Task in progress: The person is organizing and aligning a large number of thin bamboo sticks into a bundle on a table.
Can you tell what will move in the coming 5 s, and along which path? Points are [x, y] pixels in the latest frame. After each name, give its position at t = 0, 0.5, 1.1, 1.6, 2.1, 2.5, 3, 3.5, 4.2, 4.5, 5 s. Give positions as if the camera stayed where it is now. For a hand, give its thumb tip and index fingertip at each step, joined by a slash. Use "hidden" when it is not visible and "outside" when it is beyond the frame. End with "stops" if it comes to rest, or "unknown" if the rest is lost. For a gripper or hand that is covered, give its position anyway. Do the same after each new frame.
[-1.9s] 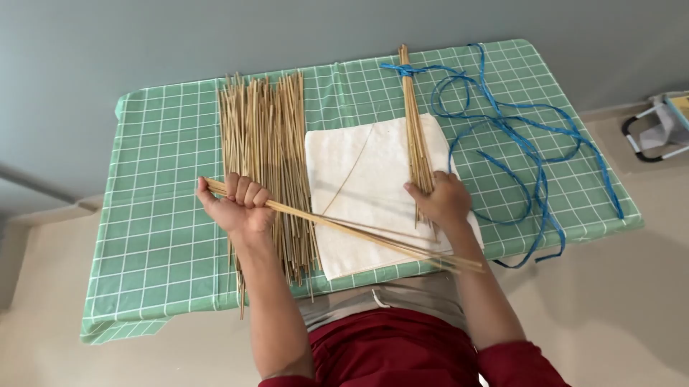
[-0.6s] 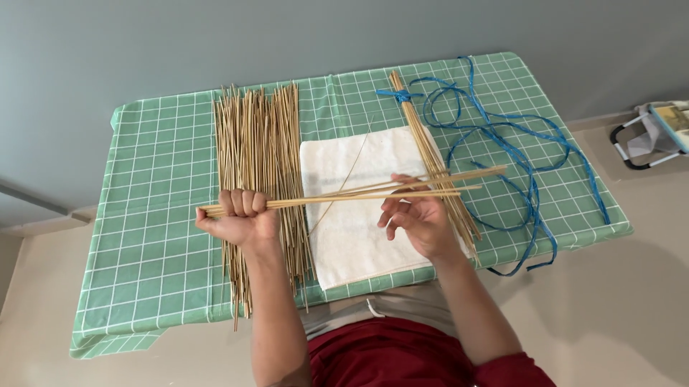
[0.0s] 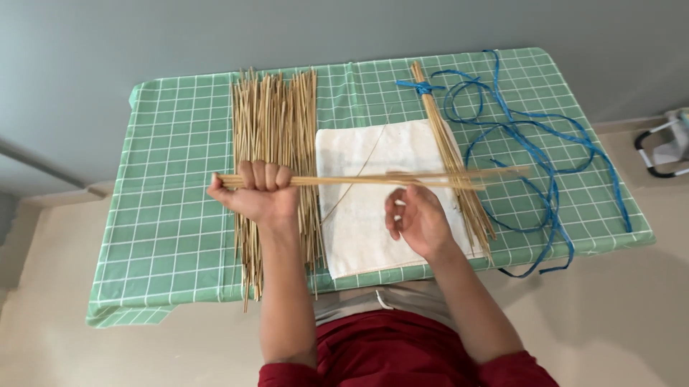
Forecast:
untied bunch of bamboo sticks: [364, 180] [392, 227] [397, 227] [405, 229] [406, 229] [407, 228] [408, 229] [406, 234] stops
single bamboo stick: hidden hidden hidden hidden [269, 130] [296, 170] [249, 206] [372, 200] hidden hidden hidden
left hand: [214, 176]/[247, 193] [264, 188]/[303, 212] [318, 186]/[318, 177] [303, 207]/[304, 211] [290, 195]/[294, 193] [288, 197]/[290, 186] [184, 176]/[194, 174] [355, 153]/[353, 151] [365, 153]/[363, 152] [361, 157]/[341, 142] [362, 159]/[343, 140]
right hand: [410, 187]/[400, 200] [379, 226]/[373, 223] [382, 205]/[381, 219] [390, 186]/[385, 200] [392, 185]/[388, 200] [394, 185]/[389, 199] [395, 185]/[391, 199] [387, 192]/[385, 205] [389, 193]/[380, 202] [386, 195]/[380, 205] [382, 205]/[377, 212]

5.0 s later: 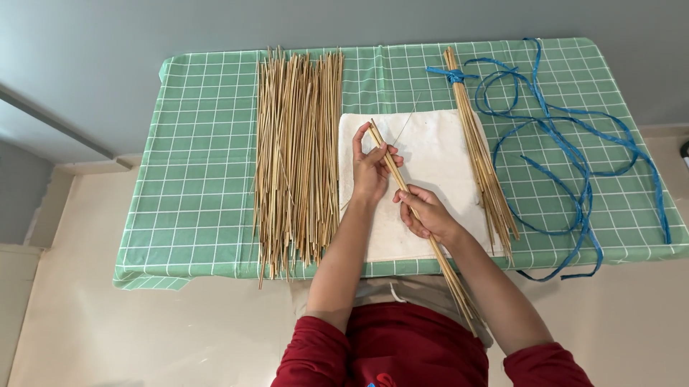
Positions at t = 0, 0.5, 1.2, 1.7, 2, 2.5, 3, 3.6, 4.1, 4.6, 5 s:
left hand: [384, 144]/[367, 123] [378, 150]/[364, 125] [378, 152]/[365, 133] [367, 143]/[371, 130] [377, 145]/[371, 125] [379, 145]/[374, 126] [378, 143]/[376, 125] [377, 142]/[377, 125] [391, 144]/[380, 127] [387, 151]/[369, 121] [297, 178]/[297, 181]

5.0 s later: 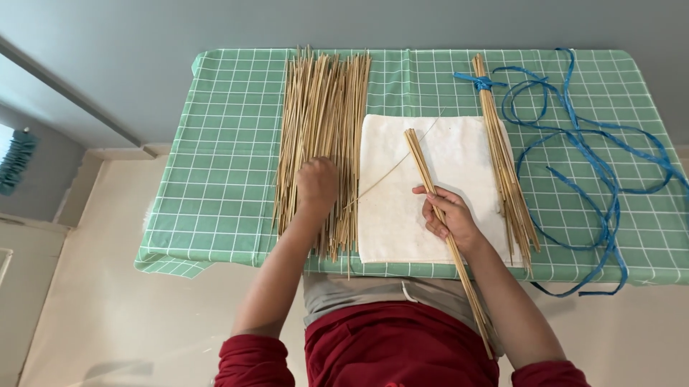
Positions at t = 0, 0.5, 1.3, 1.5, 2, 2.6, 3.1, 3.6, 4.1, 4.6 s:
single bamboo stick: hidden hidden [364, 168] [420, 208] [438, 222] [442, 222] hidden hidden hidden hidden
left hand: [319, 175]/[319, 178] [317, 173]/[319, 179] [369, 175]/[373, 168] [414, 224]/[417, 214] [441, 235]/[440, 231] [449, 241]/[445, 247] [403, 129]/[427, 127] [392, 123]/[401, 153] [403, 131]/[397, 152] [400, 134]/[393, 154]
right hand: [429, 195]/[417, 190] [429, 195]/[416, 190] [430, 194]/[417, 190] [431, 192]/[420, 189] [435, 186]/[427, 192] [435, 188]/[424, 189] [430, 195]/[418, 194] [428, 197]/[416, 202] stops

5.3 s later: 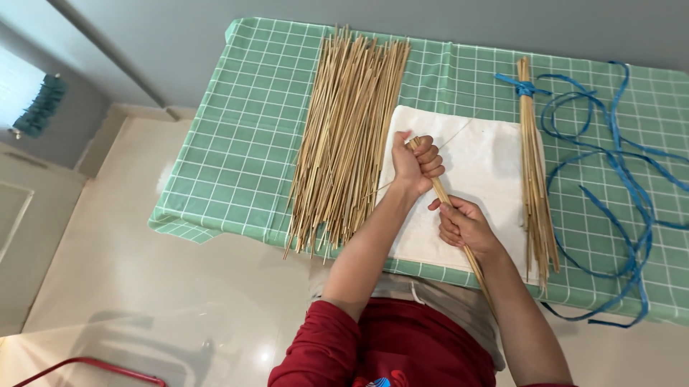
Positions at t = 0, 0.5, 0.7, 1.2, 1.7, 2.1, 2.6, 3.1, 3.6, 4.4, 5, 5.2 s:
untied bunch of bamboo sticks: [461, 231] [459, 231] [460, 231] [466, 235] [467, 239] [468, 241] [468, 244] [468, 240] [468, 233] [460, 199] [453, 218] [460, 229]
single bamboo stick: hidden hidden hidden hidden hidden [360, 127] [394, 114] [463, 235] [463, 232] hidden hidden hidden
left hand: [413, 133]/[413, 155] [418, 134]/[413, 153] [417, 133]/[413, 153] [413, 123]/[409, 129] [356, 126]/[354, 132] [358, 118]/[358, 124] [391, 112]/[395, 112] [461, 209]/[465, 209] [460, 217]/[462, 220] [425, 89]/[464, 104] [404, 103]/[420, 138] [410, 115]/[415, 152]
right hand: [443, 205]/[431, 206] [443, 205]/[431, 206] [443, 204]/[431, 206] [452, 199]/[439, 201] [453, 200]/[440, 202] [452, 200]/[439, 202] [451, 198]/[438, 200] [453, 200]/[450, 202] [461, 183]/[451, 193] [454, 167]/[440, 182] [435, 192]/[428, 209] [436, 204]/[436, 221]

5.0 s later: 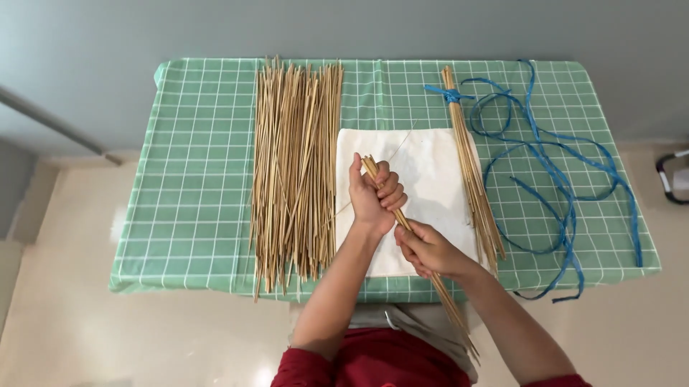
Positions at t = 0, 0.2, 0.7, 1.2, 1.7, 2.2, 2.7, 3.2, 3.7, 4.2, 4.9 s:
untied bunch of bamboo sticks: [421, 253] [430, 261] [438, 273] [442, 278] [446, 283] [443, 286] [437, 272] [465, 205] [466, 205] [467, 204] [535, 134]
thin curved bamboo sliver: [394, 152] [394, 152] [394, 152] [394, 152] [394, 152] [394, 152] [394, 152] [394, 152] [394, 152] [394, 152] [392, 178]
thin bamboo sliver: hidden hidden hidden hidden hidden hidden hidden [405, 241] [415, 248] [515, 150] hidden
left hand: [353, 154]/[375, 184] [361, 164]/[374, 197] [382, 168]/[380, 194] [382, 175]/[383, 192] [386, 176]/[387, 194] [398, 179]/[398, 202] [368, 171]/[373, 193] [292, 185]/[305, 200] [297, 183]/[312, 199] [309, 192]/[322, 206] [354, 188]/[362, 185]
right hand: [400, 227]/[398, 245] [404, 237]/[407, 252] [417, 232]/[405, 252] [418, 232]/[402, 241] [414, 239]/[404, 242] [416, 235]/[408, 243] [424, 234]/[402, 239] [446, 240]/[439, 225] [393, 285]/[391, 246] [453, 185]/[441, 163] [518, 90]/[530, 132]

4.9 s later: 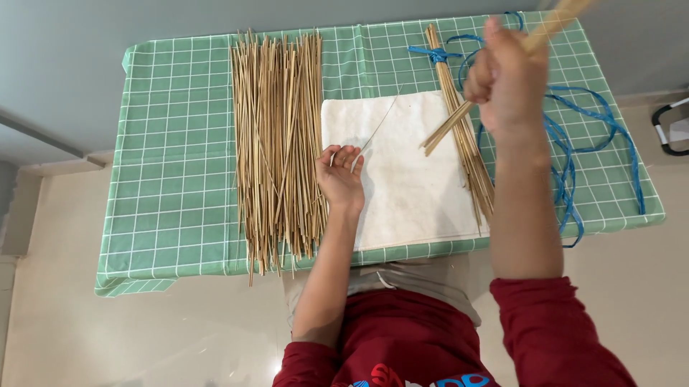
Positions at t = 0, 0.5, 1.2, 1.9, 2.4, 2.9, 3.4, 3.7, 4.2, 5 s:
untied bunch of bamboo sticks: [506, 70] [487, 63] [508, 69] [571, 75] [522, 109] [503, 83] [538, 98] [519, 151] [493, 195] [419, 187]
thin bamboo sliver: hidden hidden hidden [391, 167] [240, 156] [234, 139] [209, 77] stops
left hand: [329, 155]/[337, 151] [331, 160]/[337, 162] [393, 150]/[407, 146] [331, 204]/[341, 212] [252, 178]/[263, 180] [249, 176]/[252, 172] [364, 192]/[355, 171] [398, 185]/[390, 153] [340, 166]/[376, 175] [295, 135]/[298, 171]
right hand: [487, 23]/[501, 68] [436, 83]/[441, 111] [449, 85]/[458, 124] [532, 57]/[533, 95] [508, 86]/[506, 120] [431, 119]/[435, 144] [444, 115]/[443, 149] [451, 136]/[442, 170] [421, 154]/[412, 194] [370, 235]/[357, 212]

